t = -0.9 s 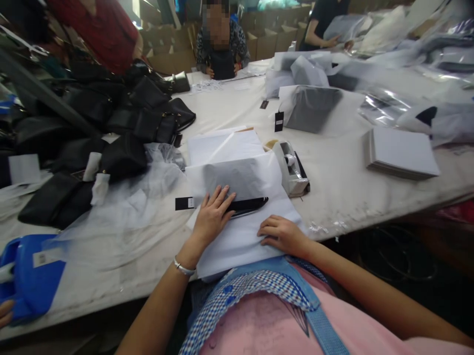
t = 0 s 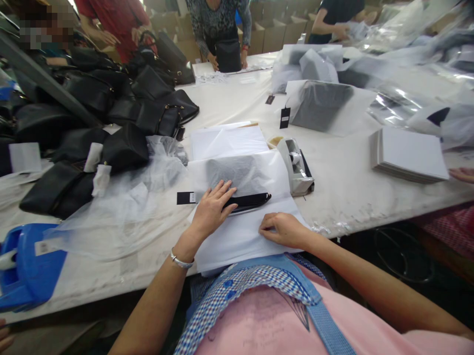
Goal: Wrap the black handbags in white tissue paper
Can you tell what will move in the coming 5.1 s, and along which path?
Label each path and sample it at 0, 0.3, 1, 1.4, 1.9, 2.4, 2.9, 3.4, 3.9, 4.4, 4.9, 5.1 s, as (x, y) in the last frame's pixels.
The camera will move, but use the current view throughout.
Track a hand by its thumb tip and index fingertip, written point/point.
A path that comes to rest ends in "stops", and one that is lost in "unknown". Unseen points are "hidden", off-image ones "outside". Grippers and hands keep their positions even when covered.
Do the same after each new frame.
white tissue paper sheet: (241, 192) (240, 192) (242, 187) (241, 188) (240, 183) (239, 183) (239, 182) (240, 178) (236, 181) stops
left hand: (236, 205)/(237, 189) (236, 204)/(237, 187) (237, 202)/(237, 184) (237, 203)/(236, 184) (236, 203)/(237, 191) (231, 209)/(230, 213) (231, 200)/(237, 198) (234, 190)/(236, 187) (234, 222)/(232, 184) (221, 220)/(225, 199) (202, 202)/(203, 198) (196, 191)/(197, 193)
right hand: (262, 231)/(259, 234) (264, 229)/(261, 232) (259, 230)/(258, 231) (253, 245)/(255, 245) (254, 222)/(253, 224) (251, 216)/(248, 219) (255, 215)/(249, 217) (244, 180)/(241, 181) (240, 176)/(240, 177) (239, 175)/(243, 176) stops

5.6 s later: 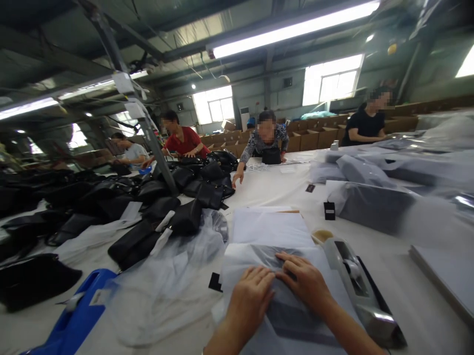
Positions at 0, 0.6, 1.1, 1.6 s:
black handbag: (280, 294) (278, 284) (267, 280) (255, 275)
white tissue paper sheet: (276, 286) (273, 275) (266, 269) (259, 263)
large translucent plastic bag: (169, 276) (169, 276) (174, 263) (173, 270)
left hand: (268, 289)/(275, 271) (209, 245)/(209, 237) (195, 257)/(191, 247) (153, 294)/(150, 289)

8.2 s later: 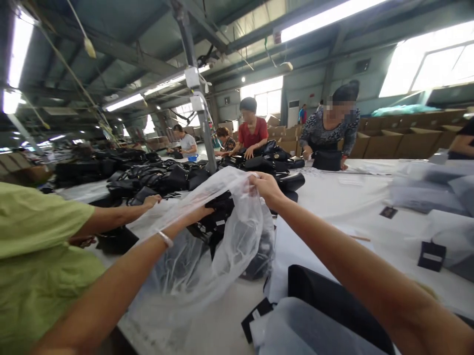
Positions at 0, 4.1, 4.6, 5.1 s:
white tissue paper sheet: (311, 333) (311, 333) outside outside
large translucent plastic bag: (207, 247) (228, 250) stops

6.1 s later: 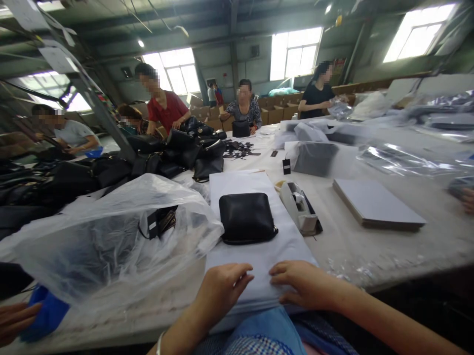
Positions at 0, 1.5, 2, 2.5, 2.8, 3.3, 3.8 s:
white tissue paper sheet: (256, 258) (248, 195) (245, 197) (241, 196) (238, 190) (246, 199) (246, 206)
left hand: (252, 276)/(254, 269) (260, 242)/(258, 222) (257, 234)/(257, 222) (253, 224)/(257, 221) (246, 220)/(247, 203) (232, 200)/(238, 198) (224, 209)/(233, 204)
right hand: (282, 301)/(269, 287) (266, 190)/(275, 185) (255, 178)/(258, 174) (250, 176)/(249, 177) (251, 171)/(249, 170) (265, 204)/(256, 194) (265, 210)/(253, 207)

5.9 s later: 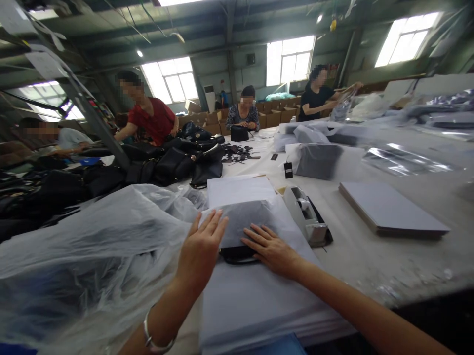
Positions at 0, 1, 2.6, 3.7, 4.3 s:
left hand: (211, 234)/(228, 218) (248, 236)/(248, 222) (252, 235)/(254, 222) stops
right hand: (255, 252)/(242, 239) (267, 243)/(261, 246) (264, 218)/(257, 211) (330, 227)/(329, 224) (331, 244)/(328, 242)

